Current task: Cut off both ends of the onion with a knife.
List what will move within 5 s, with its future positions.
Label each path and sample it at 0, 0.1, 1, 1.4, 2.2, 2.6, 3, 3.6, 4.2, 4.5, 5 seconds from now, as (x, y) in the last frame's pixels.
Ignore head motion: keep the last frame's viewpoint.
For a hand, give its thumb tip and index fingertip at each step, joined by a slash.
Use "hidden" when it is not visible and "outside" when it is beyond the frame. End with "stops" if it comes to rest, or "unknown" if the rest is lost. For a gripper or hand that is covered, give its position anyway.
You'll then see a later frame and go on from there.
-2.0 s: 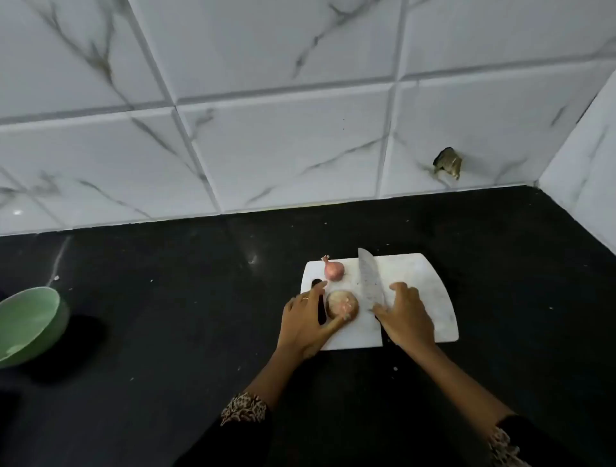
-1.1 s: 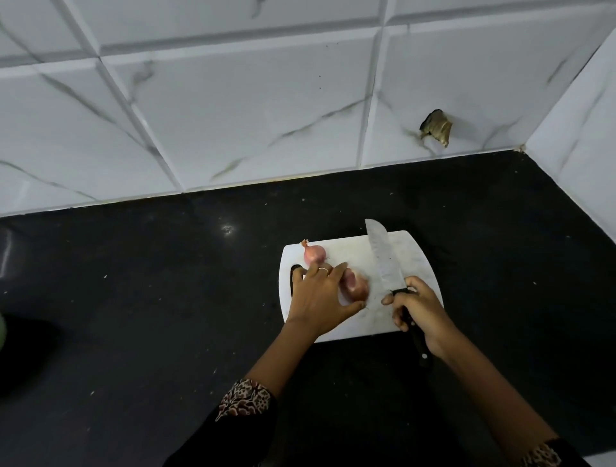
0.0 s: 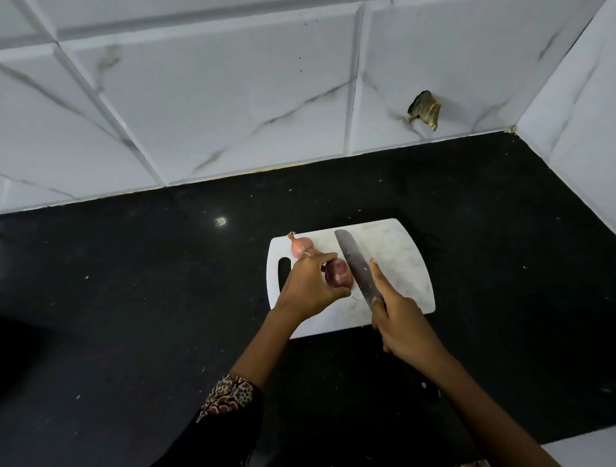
large red onion: (338, 273) (338, 274) (339, 274) (337, 274) (336, 273) (342, 272) (339, 273) (339, 274) (337, 272) (328, 278) (320, 283)
black-handled kitchen knife: (375, 300) (376, 301) (372, 299) (369, 298) (366, 297) (371, 303) (369, 295) (362, 294) (357, 291) (362, 308) (371, 282)
left hand: (352, 289)/(336, 250) (352, 289)/(336, 252) (353, 288)/(336, 252) (351, 289)/(334, 251) (350, 288)/(336, 254) (356, 289)/(342, 253) (353, 287)/(338, 250) (351, 289)/(336, 253) (352, 287)/(338, 255) (337, 293)/(321, 259) (337, 301)/(318, 262)
right hand: (370, 295)/(372, 253) (369, 295)/(373, 252) (368, 304)/(373, 251) (365, 297)/(367, 249) (361, 302)/(361, 252) (365, 309)/(368, 259) (362, 295)/(367, 249) (357, 296)/(360, 250) (348, 296)/(353, 250) (359, 325)/(367, 277) (347, 278)/(365, 289)

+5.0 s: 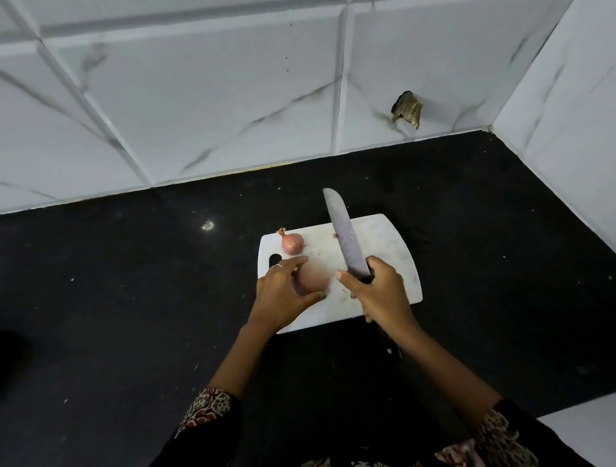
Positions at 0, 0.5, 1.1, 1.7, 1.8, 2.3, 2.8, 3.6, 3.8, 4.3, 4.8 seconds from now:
large red onion: (311, 277) (314, 277) (321, 265) (317, 261) (318, 263) (317, 264) (315, 271) (317, 270) stops
black-handled kitchen knife: (361, 273) (342, 266) (358, 255) (381, 254) (378, 255) (347, 267) (357, 276) (346, 293) stops
papery brown onion tip: hidden hidden (334, 252) (359, 271) (351, 265) stops
left hand: (328, 294)/(308, 256) (332, 291)/(311, 256) (327, 265)/(327, 254) (317, 257)/(312, 249) (319, 258)/(310, 248) (326, 272)/(316, 251) (331, 289)/(317, 251) (335, 287)/(324, 260) (339, 284)/(327, 264) (334, 281)/(325, 263) (342, 282)/(326, 267)
right hand: (337, 270)/(355, 280) (320, 271)/(328, 266) (341, 248)/(340, 241) (363, 253)/(369, 261) (361, 254)/(369, 262) (327, 265)/(330, 258) (351, 266)/(348, 254) (345, 296)/(343, 246) (346, 294)/(342, 245) (348, 301)/(335, 247) (344, 297)/(335, 250)

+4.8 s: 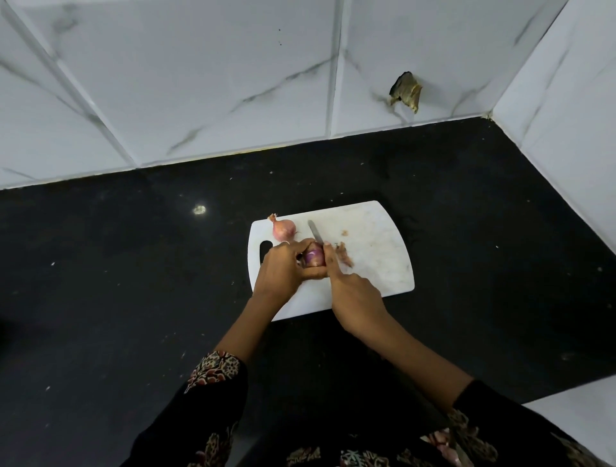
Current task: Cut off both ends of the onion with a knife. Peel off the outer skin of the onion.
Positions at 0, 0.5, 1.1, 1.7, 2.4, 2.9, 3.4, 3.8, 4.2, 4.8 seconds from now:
large red onion: (313, 255) (303, 261) (306, 259) (308, 261) (297, 264) (303, 263) (303, 264) (304, 263) (299, 258) (295, 257)
black-handled kitchen knife: (337, 279) (357, 277) (334, 280) (336, 283) (373, 254) (393, 254) stops
round purple onion end slice: hidden hidden hidden hidden (337, 256) (337, 256) (337, 255) (332, 335) (331, 341) (331, 341)
left hand: (333, 270)/(318, 254) (319, 281)/(303, 244) (325, 277)/(311, 248) (326, 279)/(310, 247) (309, 280)/(290, 243) (315, 279)/(295, 242) (316, 281)/(295, 241) (320, 282)/(293, 241) (313, 264)/(294, 241) (288, 236)/(315, 239)
right hand: (335, 285)/(328, 237) (353, 272)/(357, 231) (338, 290)/(330, 239) (335, 291)/(330, 246) (371, 251)/(372, 250) (389, 244)/(395, 243) (325, 252)/(335, 234) (331, 328)/(328, 322) (355, 319)/(355, 284) (343, 284)/(337, 281)

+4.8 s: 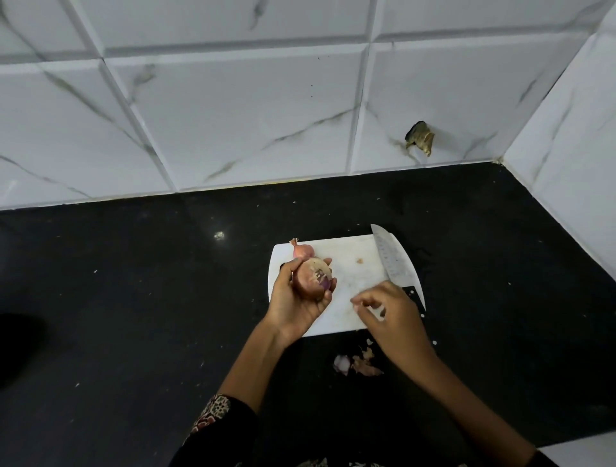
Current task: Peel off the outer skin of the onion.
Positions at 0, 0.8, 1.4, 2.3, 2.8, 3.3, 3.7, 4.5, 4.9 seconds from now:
large red onion: (314, 277) (323, 276) (324, 279) (325, 276) (322, 276) (324, 282) (324, 296) (321, 315) (328, 325)
left hand: (309, 257)/(333, 262) (319, 255)/(334, 263) (318, 256)/(335, 268) (318, 249)/(337, 260) (318, 252)/(331, 262) (324, 260)/(336, 266) (326, 275)/(331, 276) (315, 287)/(334, 301) (329, 297)/(342, 304)
right hand: (357, 306)/(352, 302) (332, 265)/(331, 263) (332, 270)/(332, 268) (325, 269)/(330, 259) (364, 270)/(363, 265) (331, 284)/(336, 272) (337, 296)/(339, 288) (361, 327)/(360, 330) (341, 310)/(338, 296)

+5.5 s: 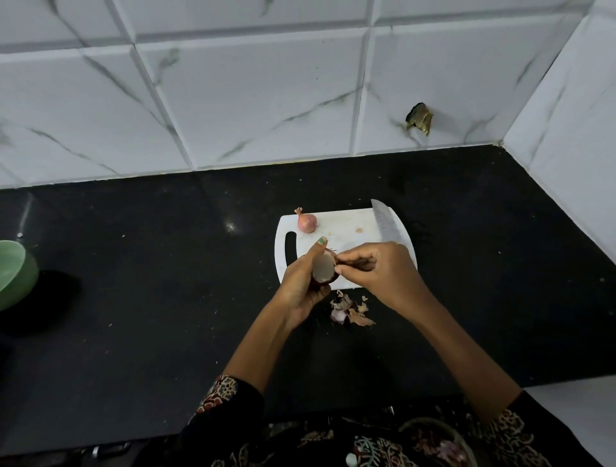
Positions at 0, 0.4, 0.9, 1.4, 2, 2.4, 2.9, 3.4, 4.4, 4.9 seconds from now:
large red onion: (324, 267) (324, 271) (327, 270) (328, 281) (327, 278) (325, 277) (327, 280) (324, 279) (327, 274) (329, 271)
left hand: (328, 240)/(337, 255) (331, 248)/(338, 258) (335, 246)/(339, 263) (326, 239)/(343, 265) (326, 238)/(342, 265) (323, 238)/(341, 264) (330, 242)/(341, 263) (315, 244)/(339, 263) (324, 247)/(338, 257) (334, 268)/(338, 248)
right hand: (337, 267)/(334, 254) (338, 273)/(335, 262) (362, 251)/(359, 254) (331, 274)/(331, 253) (326, 279)/(326, 265) (326, 268)/(333, 263) (348, 260)/(351, 264) (352, 263)/(351, 277) (331, 266)/(333, 264) (354, 259)/(349, 257)

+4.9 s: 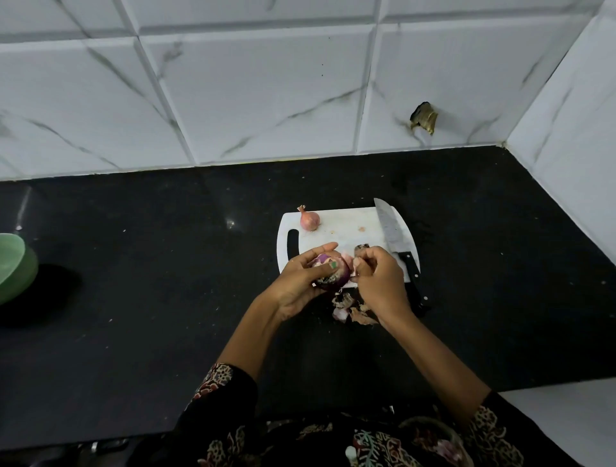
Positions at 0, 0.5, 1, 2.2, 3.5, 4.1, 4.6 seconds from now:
large red onion: (332, 270) (333, 266) (337, 270) (332, 268) (318, 261) (331, 262) (320, 261)
left hand: (338, 266)/(342, 247) (335, 262)/(341, 247) (343, 273)/(346, 253) (332, 265)/(338, 247) (322, 238)/(329, 246) (331, 246)/(339, 249) (314, 236)/(334, 251)
right hand: (358, 258)/(352, 256) (367, 279)/(361, 283) (345, 257)/(348, 248) (360, 268)/(356, 271) (370, 268)/(363, 269) (331, 262)/(341, 254) (358, 268)/(354, 274)

